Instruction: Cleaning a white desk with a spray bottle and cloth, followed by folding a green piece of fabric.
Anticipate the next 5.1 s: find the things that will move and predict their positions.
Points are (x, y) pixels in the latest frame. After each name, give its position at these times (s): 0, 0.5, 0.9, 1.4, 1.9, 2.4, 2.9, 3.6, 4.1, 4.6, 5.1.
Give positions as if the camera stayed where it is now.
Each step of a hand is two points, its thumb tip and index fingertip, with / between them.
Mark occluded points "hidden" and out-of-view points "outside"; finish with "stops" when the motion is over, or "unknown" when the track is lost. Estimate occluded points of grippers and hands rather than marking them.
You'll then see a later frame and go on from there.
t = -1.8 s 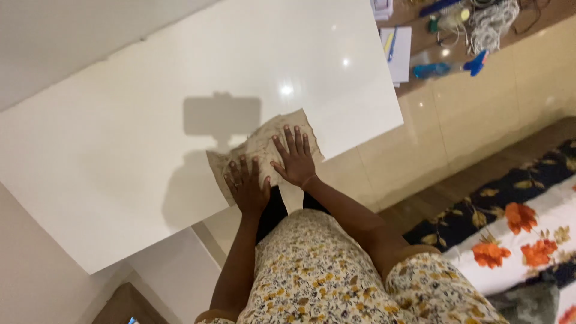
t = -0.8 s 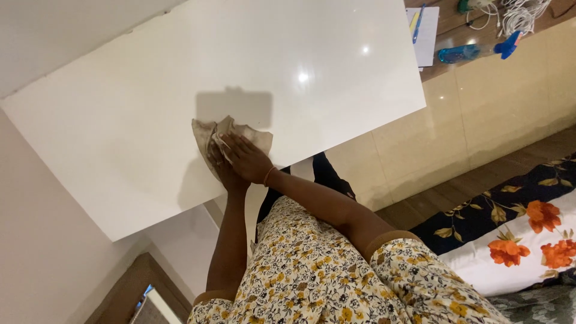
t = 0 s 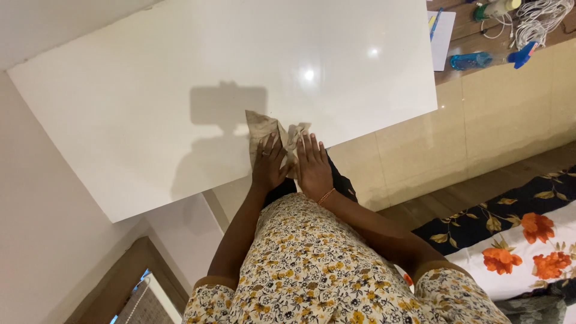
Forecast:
stained beige cleaning cloth: (283, 140) (294, 136) (317, 110) (422, 120) (382, 136) (318, 125) (315, 99) (273, 24) (190, 73) (311, 77) (405, 82)
left hand: (291, 161)/(283, 144) (261, 128)/(262, 108) (281, 123)/(280, 124) (401, 213)/(413, 205) (358, 196)/(364, 190) (271, 121)/(272, 121) (300, 118)/(291, 102) (264, 34)/(245, 7) (194, 84)/(163, 77) (318, 97)/(296, 79) (400, 100)/(404, 76)
right hand: (293, 159)/(300, 137) (322, 121)/(334, 98) (351, 101)/(355, 95) (438, 102)/(426, 92) (426, 122)/(429, 115) (372, 89)/(373, 85) (329, 96)/(338, 75) (274, 20)/outside (193, 82)/(183, 45) (313, 85)/(320, 51) (404, 90)/(428, 70)

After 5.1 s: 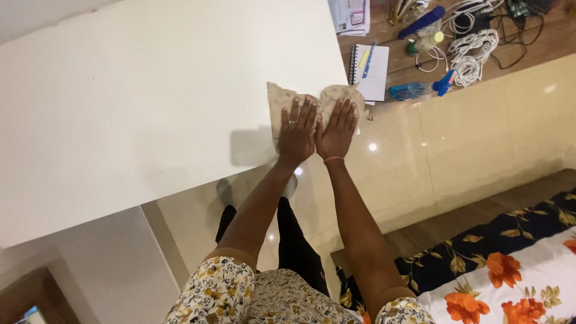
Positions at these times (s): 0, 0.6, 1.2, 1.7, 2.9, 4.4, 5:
stained beige cleaning cloth: (317, 110) (197, 153) (28, 193) (20, 142) (15, 131) (312, 98) (216, 140)
left hand: (313, 127)/(312, 103) (185, 170)/(170, 149) (14, 204)/outside (14, 145)/outside (20, 136)/outside (308, 107)/(308, 82) (213, 146)/(208, 126)
right hand: (318, 117)/(340, 98) (197, 160)/(215, 133) (27, 192)/(22, 158) (20, 143)/(11, 119) (18, 135)/(12, 110) (312, 106)/(336, 91) (218, 144)/(240, 126)

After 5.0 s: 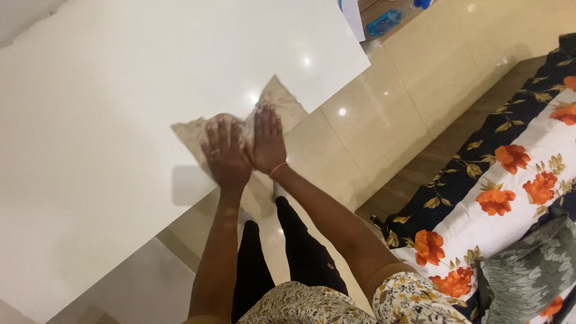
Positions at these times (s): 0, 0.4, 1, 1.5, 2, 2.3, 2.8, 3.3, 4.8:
stained beige cleaning cloth: (243, 133) (117, 226) (25, 259) (75, 230) (230, 85) (298, 45) (337, 39) outside outside
left hand: (245, 140)/(232, 120) (116, 239)/(89, 225) (23, 292)/(8, 282) (89, 237)/(54, 245) (240, 94)/(211, 85) (312, 58)/(289, 40) (337, 50)/(334, 26) outside outside
right hand: (245, 138)/(261, 110) (123, 235)/(124, 200) (20, 295)/outside (93, 233)/(61, 213) (238, 94)/(229, 60) (312, 54)/(312, 26) (343, 48)/(358, 27) outside outside

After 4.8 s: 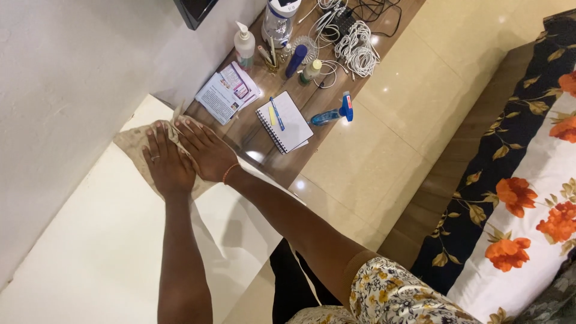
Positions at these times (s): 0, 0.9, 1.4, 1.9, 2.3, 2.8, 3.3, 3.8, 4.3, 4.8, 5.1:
stained beige cleaning cloth: (164, 146) (238, 208) (229, 225) (244, 231) (324, 142) (378, 141) (371, 124) (380, 144) (361, 119) (335, 103) (318, 92)
green fabric with gold border: hidden hidden outside outside outside outside outside outside (419, 38) (376, 96) (316, 166)
left hand: (181, 149)/(166, 128) (256, 242)/(241, 224) (246, 252)/(238, 243) (246, 229)/(237, 227) (331, 134)/(333, 129) (381, 108)/(382, 110) (398, 91)/(398, 92) (420, 135)/(418, 131) (409, 117)/(389, 118) (371, 143)/(368, 122) (377, 286)/(381, 291)
right hand: (185, 154)/(178, 130) (263, 243)/(259, 218) (262, 248)/(261, 248) (278, 225)/(271, 215) (394, 66)/(385, 67) outside outside outside outside (426, 44)/(424, 54) (351, 101)/(341, 105)

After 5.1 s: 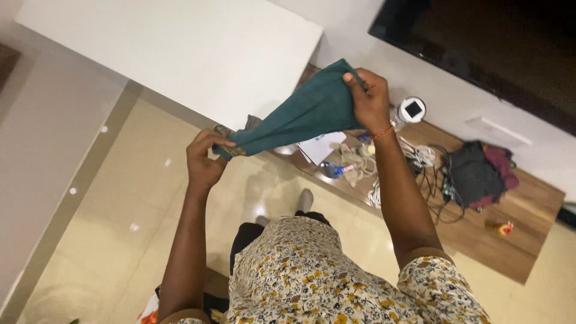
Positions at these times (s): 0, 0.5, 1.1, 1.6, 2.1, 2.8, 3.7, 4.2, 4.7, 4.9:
green fabric with gold border: (301, 112) (176, 111) (118, 63) outside (160, 9) (246, 94) (243, 97) (268, 68) (229, 43) (208, 73)
left hand: (231, 151)/(232, 143) (106, 145)/(92, 143) (20, 55)/(8, 47) outside outside (170, 97)/(177, 97) (225, 91)/(234, 76) (253, 61)/(260, 46) (219, 46)/(216, 24) (192, 79)/(195, 61)
right hand: (345, 75)/(342, 82) (145, 54)/(150, 61) outside outside outside (251, 153)/(254, 141) (231, 93)/(253, 90) (261, 63)/(284, 60) (224, 38)/(240, 22) (200, 73)/(219, 60)

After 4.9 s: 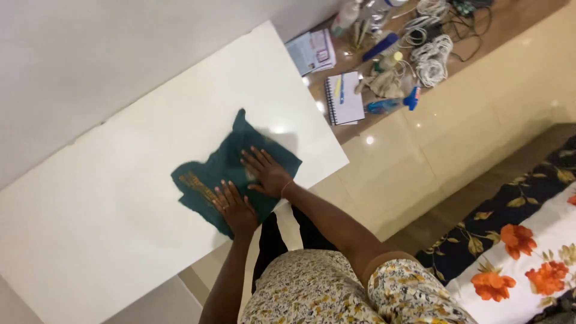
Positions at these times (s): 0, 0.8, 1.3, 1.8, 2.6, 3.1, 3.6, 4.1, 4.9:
green fabric with gold border: (236, 176) (314, 155) (332, 214) (314, 250) (276, 315) (273, 319) (266, 293) (231, 309) outside
blue spray bottle: (391, 104) (393, 107) (407, 140) (380, 216) (303, 210) (341, 246) (319, 230) (243, 218) (188, 267)
left hand: (245, 198)/(229, 185) (312, 172)/(307, 155) (329, 243)/(326, 232) (306, 280)/(304, 268) outside outside (253, 317)/(254, 305) outside outside
right hand: (246, 187)/(242, 159) (385, 112)/(414, 96) (409, 129)/(413, 113) (359, 201)/(367, 199) (263, 206)/(282, 200) (309, 240)/(323, 234) (284, 220)/(300, 217) (198, 236)/(218, 224) (136, 272)/(169, 261)

